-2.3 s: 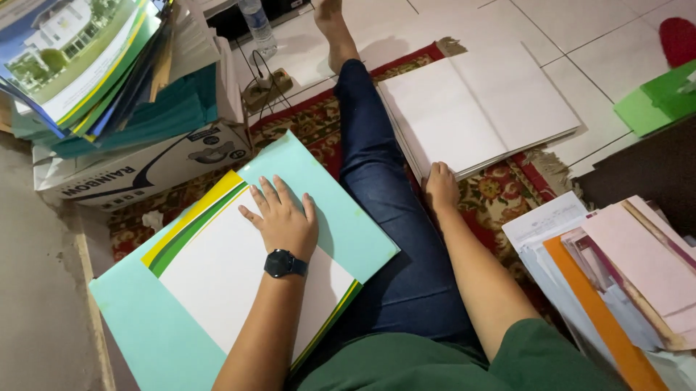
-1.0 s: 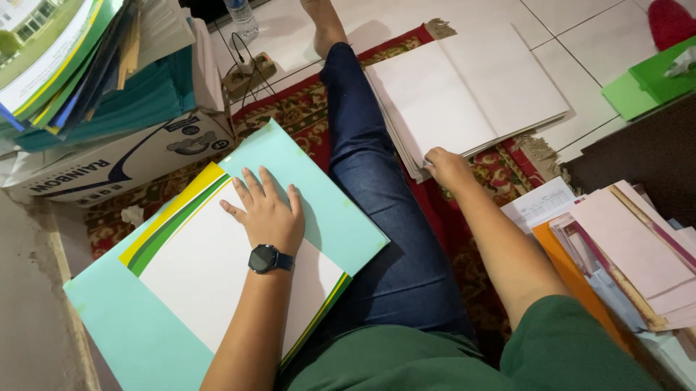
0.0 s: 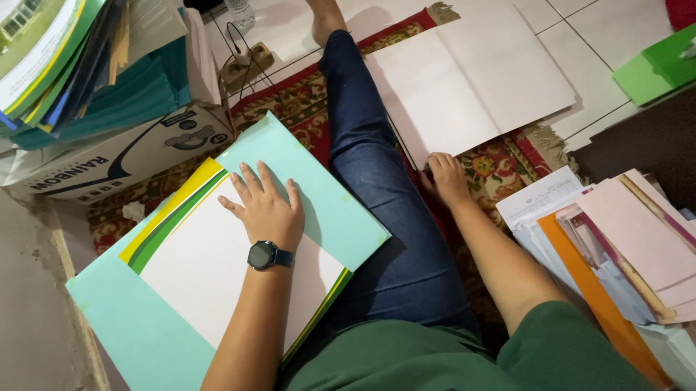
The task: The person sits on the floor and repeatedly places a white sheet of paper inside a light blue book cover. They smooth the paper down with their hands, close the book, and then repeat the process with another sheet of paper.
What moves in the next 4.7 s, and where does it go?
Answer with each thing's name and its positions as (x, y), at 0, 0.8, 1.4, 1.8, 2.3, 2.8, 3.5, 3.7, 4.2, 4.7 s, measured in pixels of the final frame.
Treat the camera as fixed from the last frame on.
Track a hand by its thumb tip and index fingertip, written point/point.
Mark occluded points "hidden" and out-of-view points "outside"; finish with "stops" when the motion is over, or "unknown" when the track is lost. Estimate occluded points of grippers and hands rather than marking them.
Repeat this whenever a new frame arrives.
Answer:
white folder sheet with green and yellow print: (470, 83) (470, 83) (491, 75) (359, 157) (380, 135) (401, 154) (275, 199) (276, 197) (273, 209) (272, 208)
left hand: (290, 182)/(260, 165) (291, 178)/(261, 165) (291, 179)/(268, 165) (323, 186)/(323, 208) (339, 188)/(340, 217) (330, 211)/(328, 222) (187, 315)/(164, 297) (200, 311)/(165, 293) (208, 309)/(166, 289) (208, 308)/(166, 290)
right hand: (423, 171)/(429, 163) (425, 170)/(427, 158) (455, 120)/(457, 119) (364, 249)/(359, 243) (461, 170)/(447, 184) (456, 166)/(448, 161) (401, 167)/(411, 197) (405, 173)/(429, 214) (402, 191)/(427, 234) (400, 191)/(427, 234)

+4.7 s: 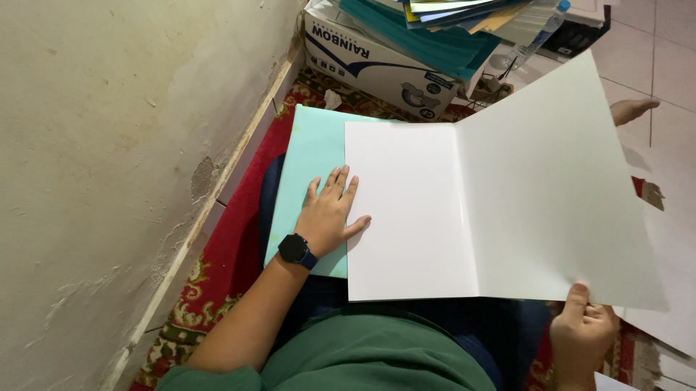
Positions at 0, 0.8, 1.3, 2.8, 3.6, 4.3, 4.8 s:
white folder sheet with green and yellow print: (478, 204) (400, 215) (396, 214) (400, 218) stops
left hand: (369, 217)/(356, 178) (333, 195)/(342, 155) (453, 186)/(456, 157) (455, 170)/(449, 144) (458, 168)/(445, 136) (456, 165)/(441, 134) (452, 163)/(439, 133)
right hand: (578, 286)/(573, 332) (448, 251)/(457, 223) (443, 247)/(454, 217) (436, 215)/(445, 188) (437, 201)/(440, 168) (436, 205)/(443, 178) (435, 165)/(437, 132)

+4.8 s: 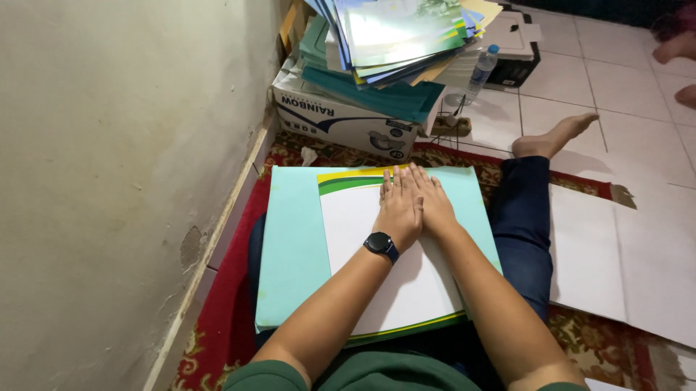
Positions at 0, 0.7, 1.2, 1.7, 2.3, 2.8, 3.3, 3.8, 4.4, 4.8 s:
left hand: (422, 198)/(406, 173) (425, 198)/(419, 173) (419, 189)/(413, 165) (413, 192)/(408, 170) (409, 192)/(407, 170) (421, 193)/(418, 169) (417, 191)/(418, 172) (425, 180)/(417, 157) (425, 211)/(426, 186) (423, 212)/(423, 186)
right hand: (409, 202)/(405, 171) (432, 279)/(439, 246) (433, 281)/(440, 247) (423, 238)/(428, 212) (423, 238)/(427, 211) (437, 282)/(440, 248) (419, 211)/(418, 185) (430, 276)/(436, 246) (436, 288)/(446, 255) (438, 296)/(453, 266)

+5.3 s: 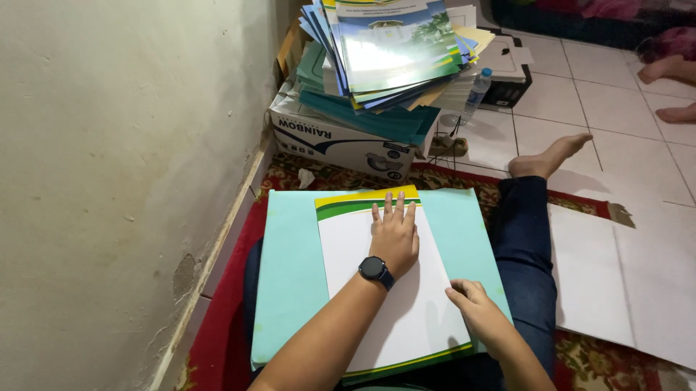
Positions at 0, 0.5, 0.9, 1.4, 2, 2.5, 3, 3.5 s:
white folder sheet with green and yellow print: (389, 277) (375, 280) (374, 283) (381, 277) hidden hidden hidden hidden
stack of folded green and yellow folders: hidden hidden (428, 265) (428, 252) (429, 231) (411, 267) (422, 241) (428, 59)
left hand: (415, 229)/(416, 202) (422, 220)/(405, 194) (413, 225)/(392, 189) (425, 224)/(397, 196) (401, 251)/(397, 238) (367, 266)/(364, 266) (373, 267)/(364, 269) (356, 278)/(360, 279)
right hand: (450, 287)/(449, 282) (435, 310)/(434, 273) (433, 295)/(448, 274) (434, 276)/(421, 275) (519, 339)/(493, 315) (479, 328)/(459, 317) (466, 329)/(479, 322) (433, 124)/(450, 116)

